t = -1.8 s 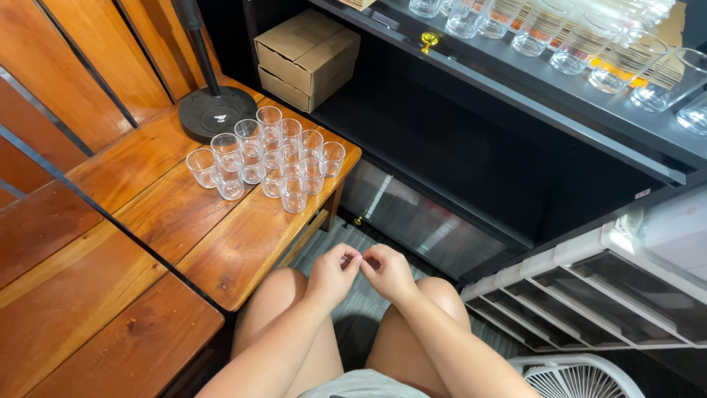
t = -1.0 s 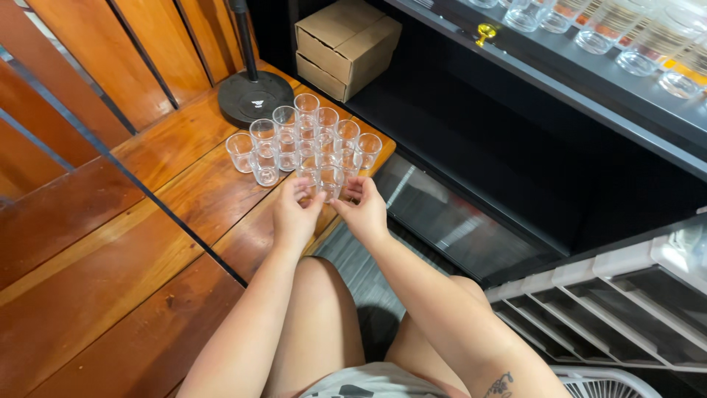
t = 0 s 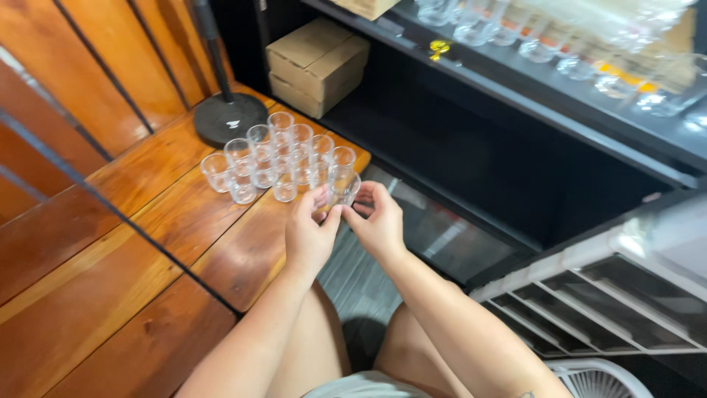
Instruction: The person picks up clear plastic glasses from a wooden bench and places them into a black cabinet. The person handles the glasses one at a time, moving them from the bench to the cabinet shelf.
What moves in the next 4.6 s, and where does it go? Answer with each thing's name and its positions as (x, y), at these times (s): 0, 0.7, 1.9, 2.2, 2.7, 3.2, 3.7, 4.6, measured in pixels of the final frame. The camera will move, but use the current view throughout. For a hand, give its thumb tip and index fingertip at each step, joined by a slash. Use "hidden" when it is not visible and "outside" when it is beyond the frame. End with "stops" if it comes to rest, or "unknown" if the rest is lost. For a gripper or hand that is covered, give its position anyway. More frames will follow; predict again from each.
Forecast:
clear plastic glass: (344, 186) (516, 51) (530, 25) (528, 35) stops
left hand: (339, 207)/(326, 188) (516, 68)/(506, 33) (522, 54)/(513, 27) (519, 60)/(510, 30) (447, 188)/(442, 160) (374, 259)/(373, 249) (371, 274)/(370, 268) (372, 277)/(369, 261)
right hand: (339, 208)/(357, 188) (511, 67)/(540, 52) (524, 42)/(554, 31) (527, 46)/(560, 31) (450, 176)/(453, 165) (377, 262)/(377, 251) (370, 276)/(371, 270) (372, 281)/(372, 274)

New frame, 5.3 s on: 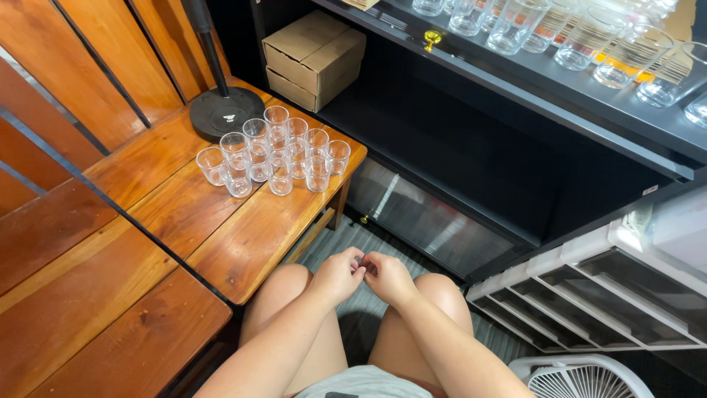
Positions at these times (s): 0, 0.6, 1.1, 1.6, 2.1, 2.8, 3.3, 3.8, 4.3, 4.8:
clear plastic glass: (237, 179) (237, 179) (237, 179) (237, 179) (237, 179) (235, 184) (279, 163) (435, 106) (572, 52) (586, 26)
left hand: (362, 271)/(360, 257) (362, 271)/(361, 258) (361, 267)/(361, 256) (305, 214)/(303, 207) (233, 191)/(215, 178) (238, 196)/(217, 182) (282, 182)/(257, 162) (445, 127)/(422, 101) (568, 75)/(555, 46) (581, 51)/(568, 20)
right hand: (362, 272)/(362, 267) (362, 272)/(363, 267) (360, 269)/(360, 262) (322, 227)/(322, 222) (240, 221)/(253, 186) (237, 212)/(249, 182) (282, 187)/(297, 167) (429, 132)/(452, 118) (558, 76)/(591, 63) (579, 49)/(606, 38)

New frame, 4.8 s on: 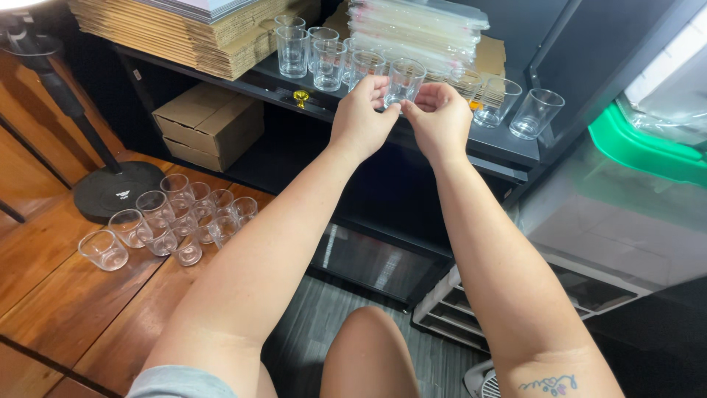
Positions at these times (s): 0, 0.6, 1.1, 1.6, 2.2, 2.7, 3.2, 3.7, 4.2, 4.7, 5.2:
left hand: (400, 105)/(387, 81) (397, 112)/(385, 84) (395, 119)/(382, 86) (336, 240)/(335, 212) (286, 317)/(286, 305) (282, 321)/(284, 310) (271, 314)/(282, 313) (283, 314)/(282, 314) (282, 314)/(281, 313) (276, 307)/(273, 305) (193, 276)/(191, 271)
right hand: (403, 102)/(421, 91) (401, 102)/(418, 90) (406, 104)/(423, 93) (331, 223)/(330, 215) (282, 310)/(280, 304) (283, 313)/(282, 308) (284, 317)/(283, 309) (284, 321)/(284, 309) (285, 320)/(283, 309) (275, 314)/(274, 304) (202, 287)/(201, 270)

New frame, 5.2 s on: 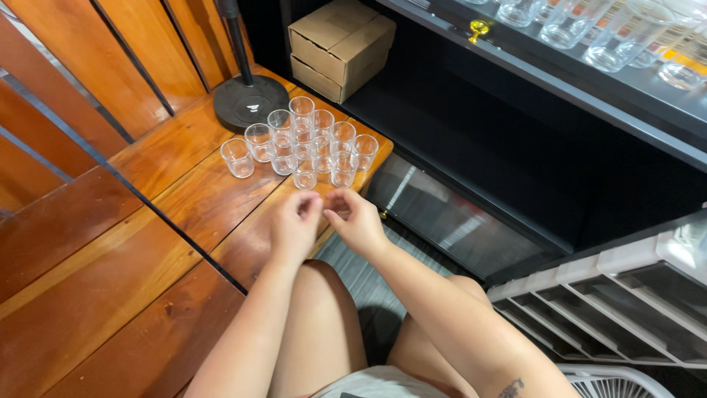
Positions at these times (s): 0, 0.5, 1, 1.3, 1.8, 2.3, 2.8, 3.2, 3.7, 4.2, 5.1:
clear plastic glass: (305, 170) (305, 170) (304, 178) (307, 187) (367, 180) (554, 127) outside (699, 52) (693, 53) (697, 62) (697, 62)
left hand: (319, 202)/(317, 196) (301, 189)/(283, 169) (305, 190)/(286, 174) (310, 200)/(291, 188) (365, 201)/(348, 186) (552, 161)/(551, 125) outside outside/(699, 47) (702, 88)/(692, 47) (691, 130)/(683, 83) (415, 270)/(411, 247)
right hand: (325, 214)/(326, 197) (300, 206)/(322, 172) (302, 207)/(318, 175) (307, 212)/(318, 186) (362, 202)/(383, 182) (542, 153)/(583, 132) outside (697, 75)/outside (698, 72)/outside outside (414, 251)/(413, 245)

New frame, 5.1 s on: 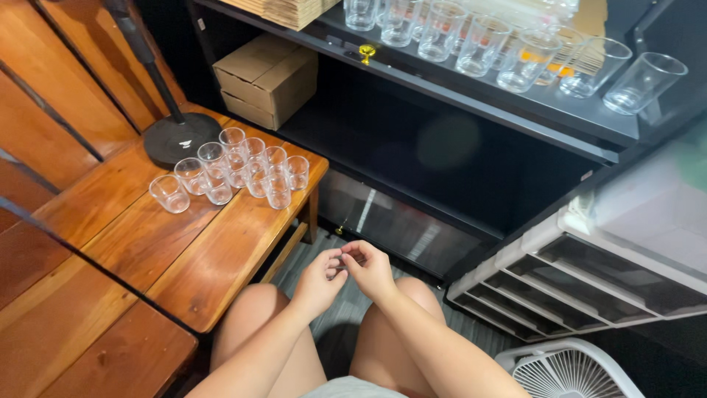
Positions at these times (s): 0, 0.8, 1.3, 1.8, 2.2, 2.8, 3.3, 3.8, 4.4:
left hand: (344, 273)/(341, 253) (340, 287)/(335, 273) (338, 286)/(333, 273) (338, 287)/(332, 273) (337, 286)/(332, 274) (332, 275)/(328, 266) (239, 233)/(236, 225) (141, 204)/(138, 196) (176, 201)/(152, 181)
right hand: (342, 256)/(340, 250) (338, 280)/(336, 271) (338, 280)/(337, 271) (337, 280)/(336, 272) (337, 280)/(337, 272) (332, 270)/(330, 263) (250, 243)/(249, 234) (185, 222)/(181, 200) (172, 226)/(191, 187)

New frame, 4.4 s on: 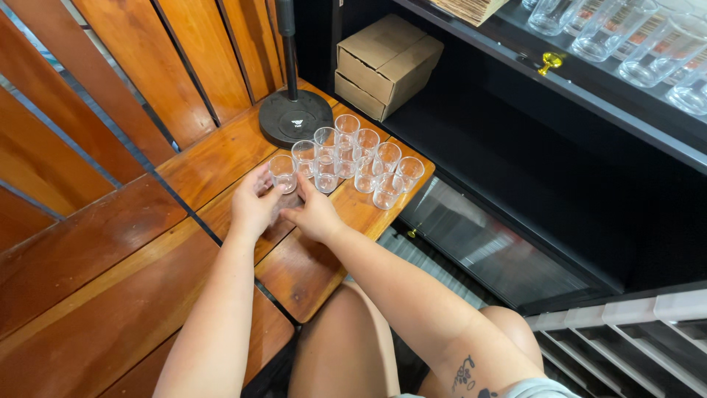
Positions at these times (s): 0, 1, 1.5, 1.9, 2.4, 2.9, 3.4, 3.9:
clear plastic glass: (283, 175) (405, 207) (630, 225) outside outside outside outside outside
left hand: (284, 186)/(265, 162) (412, 228)/(388, 198) (639, 254)/(617, 214) outside outside outside outside (523, 288)/(521, 276)
right hand: (281, 213)/(300, 174) (402, 231)/(426, 205) (613, 245)/(663, 229) outside outside outside outside (529, 258)/(533, 252)

